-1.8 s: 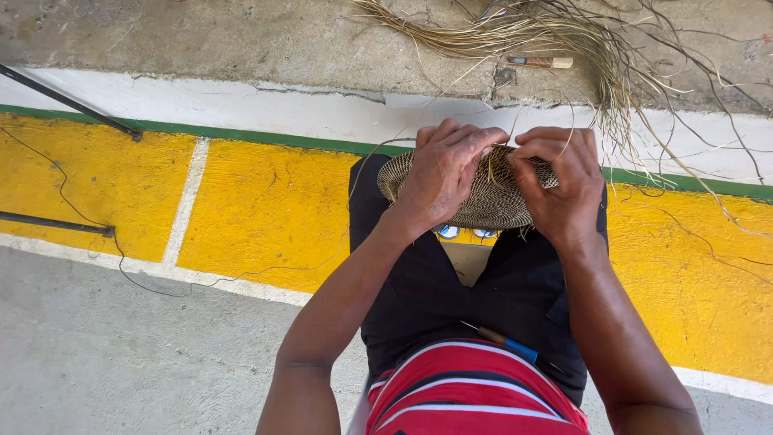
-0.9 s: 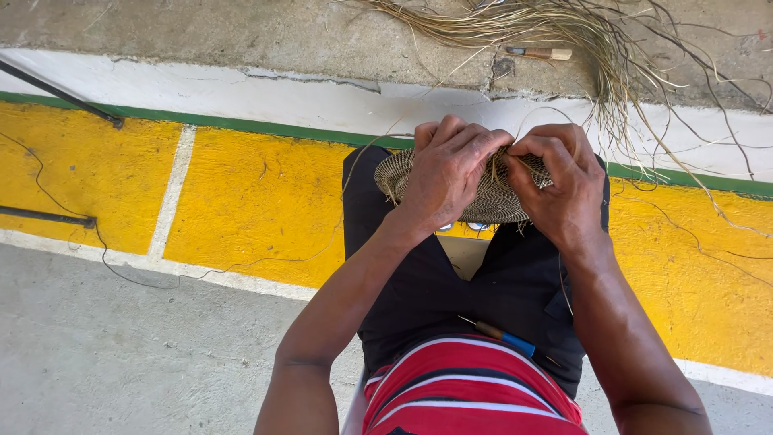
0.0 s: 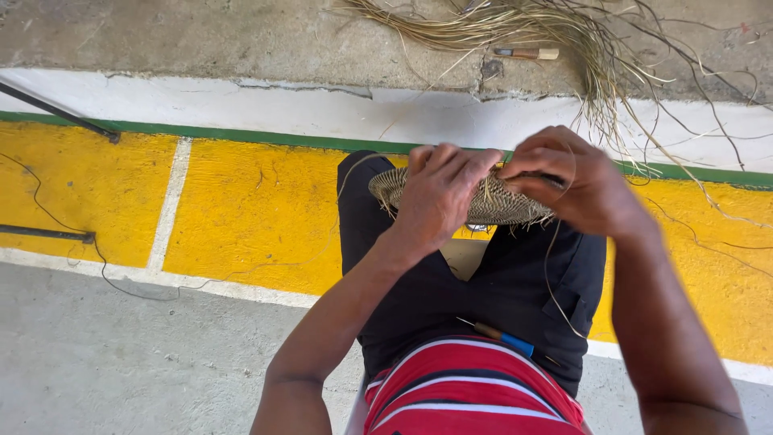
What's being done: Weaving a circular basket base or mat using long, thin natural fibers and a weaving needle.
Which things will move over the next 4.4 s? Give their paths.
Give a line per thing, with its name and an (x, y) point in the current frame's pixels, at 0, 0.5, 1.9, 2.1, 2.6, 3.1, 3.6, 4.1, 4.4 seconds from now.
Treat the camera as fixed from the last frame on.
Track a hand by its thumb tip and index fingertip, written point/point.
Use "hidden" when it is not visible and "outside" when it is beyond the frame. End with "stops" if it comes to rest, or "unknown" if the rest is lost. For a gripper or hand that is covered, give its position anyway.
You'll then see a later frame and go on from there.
round woven fiber mat: (465, 193) (474, 204) (466, 199) (474, 207) (485, 225) (482, 228) (489, 227) (477, 209) (469, 195)
thin pale fiber strand: (565, 145) (520, 243) (529, 239) (535, 239) (542, 318) (561, 326) (565, 319) (570, 261) (569, 221)
left hand: (482, 181)/(497, 150) (489, 213)/(479, 199) (487, 191)/(513, 168) (489, 206)/(510, 176) (474, 251)/(464, 243) (474, 260)/(523, 259) (486, 260)/(499, 254) (500, 214)/(512, 193) (487, 183)/(498, 171)
right hand: (513, 176)/(517, 161) (501, 207)/(487, 196) (539, 190)/(525, 179) (537, 204)/(533, 173) (528, 266)/(523, 255) (532, 270)/(530, 256) (536, 268)/(534, 253) (529, 214)/(532, 202) (525, 192)/(527, 179)

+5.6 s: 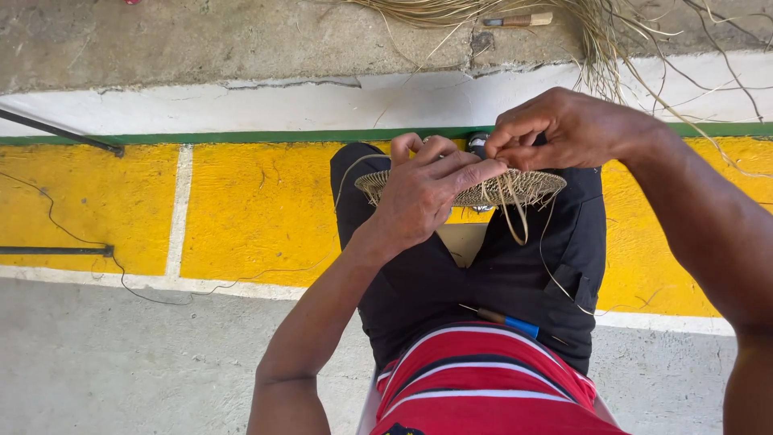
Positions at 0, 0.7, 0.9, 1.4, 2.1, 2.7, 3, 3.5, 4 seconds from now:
thin pale fiber strand: (517, 230) (512, 184) (489, 121) (512, 107) (525, 99) (525, 111) (534, 128) (515, 213) (497, 163)
left hand: (470, 179)/(504, 163) (475, 175)/(509, 154) (475, 175)/(510, 157) (474, 155)/(488, 123) (464, 155)/(491, 134) (468, 159)/(491, 138) (468, 160)/(490, 138) (461, 172)/(500, 157) (467, 162)/(502, 145)
right hand: (508, 168)/(489, 159) (503, 117)/(503, 122) (481, 20)/(489, 37) outside/(603, 31) (503, 166)/(514, 157) (492, 156)/(502, 150) (488, 162)/(499, 154) (496, 154)/(479, 149) (506, 112)/(489, 105)

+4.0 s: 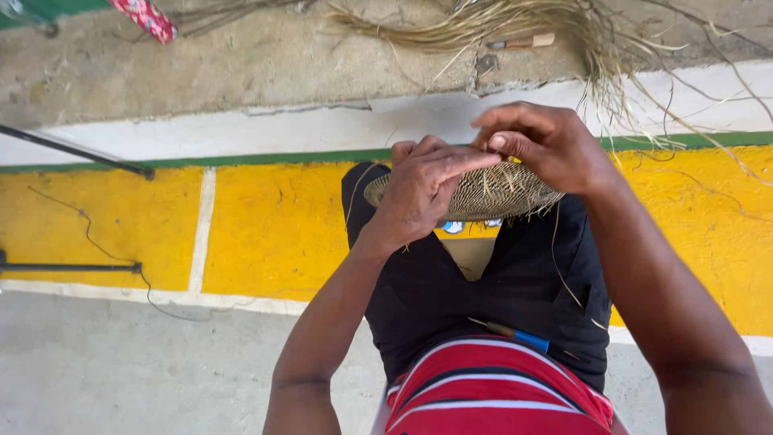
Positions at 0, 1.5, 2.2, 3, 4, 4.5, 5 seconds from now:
round woven fiber mat: (466, 190) (459, 189) (450, 193) (461, 193) (469, 195) (463, 190) (456, 191)
thin pale fiber strand: (495, 175) (526, 117) (509, 132) (511, 181) (478, 133) (498, 111) (495, 136)
left hand: (465, 175)/(497, 157) (454, 168)/(480, 148) (455, 173)/(479, 152) (462, 180)/(486, 158) (469, 175)/(490, 161) (460, 165)/(474, 148) (451, 173)/(476, 152)
right hand: (501, 127)/(484, 121) (578, 89)/(567, 91) (487, 178)/(492, 169) (512, 167)/(502, 159) (480, 84)/(499, 106) (549, 32)/(534, 50) (492, 187)/(496, 177)

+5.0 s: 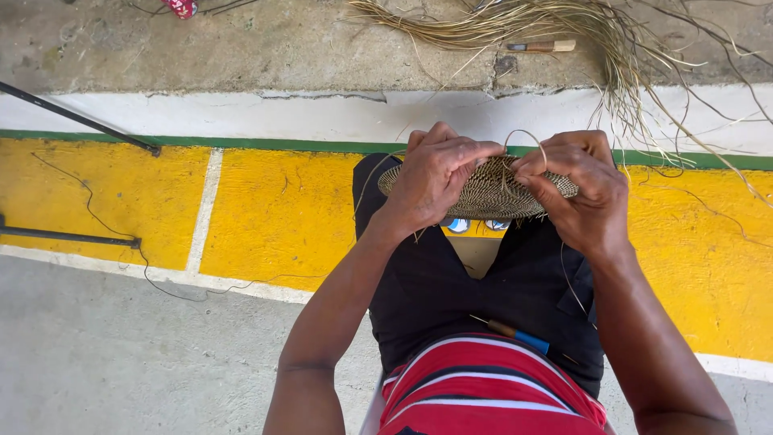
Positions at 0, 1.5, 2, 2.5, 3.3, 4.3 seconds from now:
round woven fiber mat: (478, 186) (479, 188) (479, 193) (481, 193) (480, 204) (469, 219)
thin pale fiber strand: (527, 133) (511, 190) (510, 212) (512, 191) (504, 130) (539, 163)
left hand: (475, 167)/(503, 149) (480, 176)/(501, 157) (484, 192)/(506, 176) (482, 189)/(508, 176) (439, 200)/(433, 188) (449, 240)/(433, 234)
right hand: (516, 184)/(523, 174) (519, 167)/(511, 154) (503, 144)/(494, 142) (496, 124)/(521, 140) (546, 179)/(553, 168) (496, 238)/(518, 221)

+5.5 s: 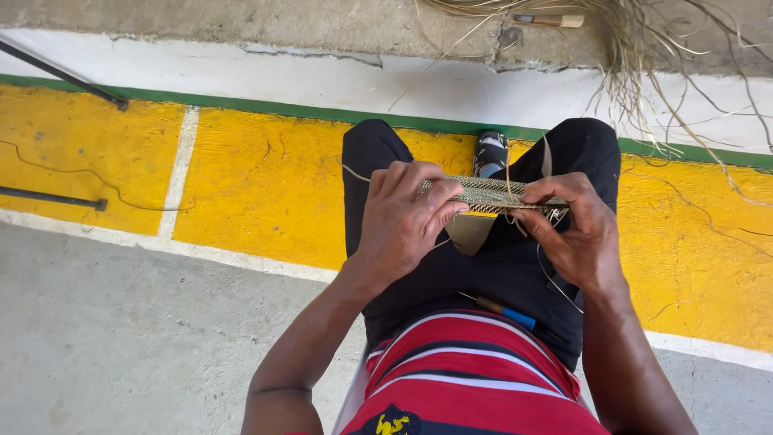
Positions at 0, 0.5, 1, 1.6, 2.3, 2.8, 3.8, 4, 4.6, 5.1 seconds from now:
round woven fiber mat: (471, 196) (473, 189) (478, 153) (477, 154) (472, 158) (471, 163) (483, 185) (483, 187) (482, 182) (490, 172)
thin pale fiber strand: (519, 151) (512, 144) (573, 103) (559, 67) (557, 83) (561, 97) (543, 222) (541, 225) (530, 201) (519, 114)
left hand: (465, 211)/(459, 190) (487, 199)/(493, 179) (509, 116)/(511, 112) (481, 110)/(493, 105) (492, 118)/(499, 111) (505, 136)/(506, 128) (497, 188)/(511, 167) (489, 191)/(505, 175) (485, 178)/(498, 161) (486, 163)/(504, 153)
right hand: (515, 214)/(535, 191) (506, 155)/(507, 147) (684, 76)/(674, 82) (538, 128)/(553, 128) (529, 131)/(537, 131) (529, 146)/(539, 141) (527, 184)/(517, 169) (525, 182)/(511, 166) (528, 175)/(522, 161) (533, 76)/(530, 88)

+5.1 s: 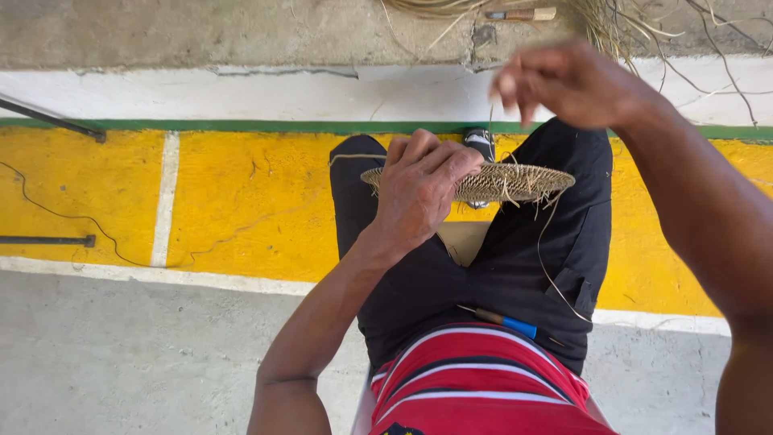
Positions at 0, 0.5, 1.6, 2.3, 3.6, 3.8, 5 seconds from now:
round woven fiber mat: (467, 181) (473, 172) (467, 165) (474, 195) (450, 185) (458, 176) (450, 170)
thin pale fiber strand: (492, 121) (477, 120) (478, 80) (466, 130) (510, 121) (515, 95) (534, 112)
left hand: (463, 173)/(479, 163) (468, 154)/(480, 137) (467, 130)/(460, 125) (457, 196)/(448, 184) (484, 170)/(496, 151) (492, 152)/(496, 142) (482, 134)/(482, 128)
right hand: (501, 84)/(500, 95) (447, 74)/(474, 85) (512, 126)/(507, 129) (511, 202)/(512, 185) (526, 171)/(532, 154) (533, 126)/(522, 124) (522, 154)/(544, 150)

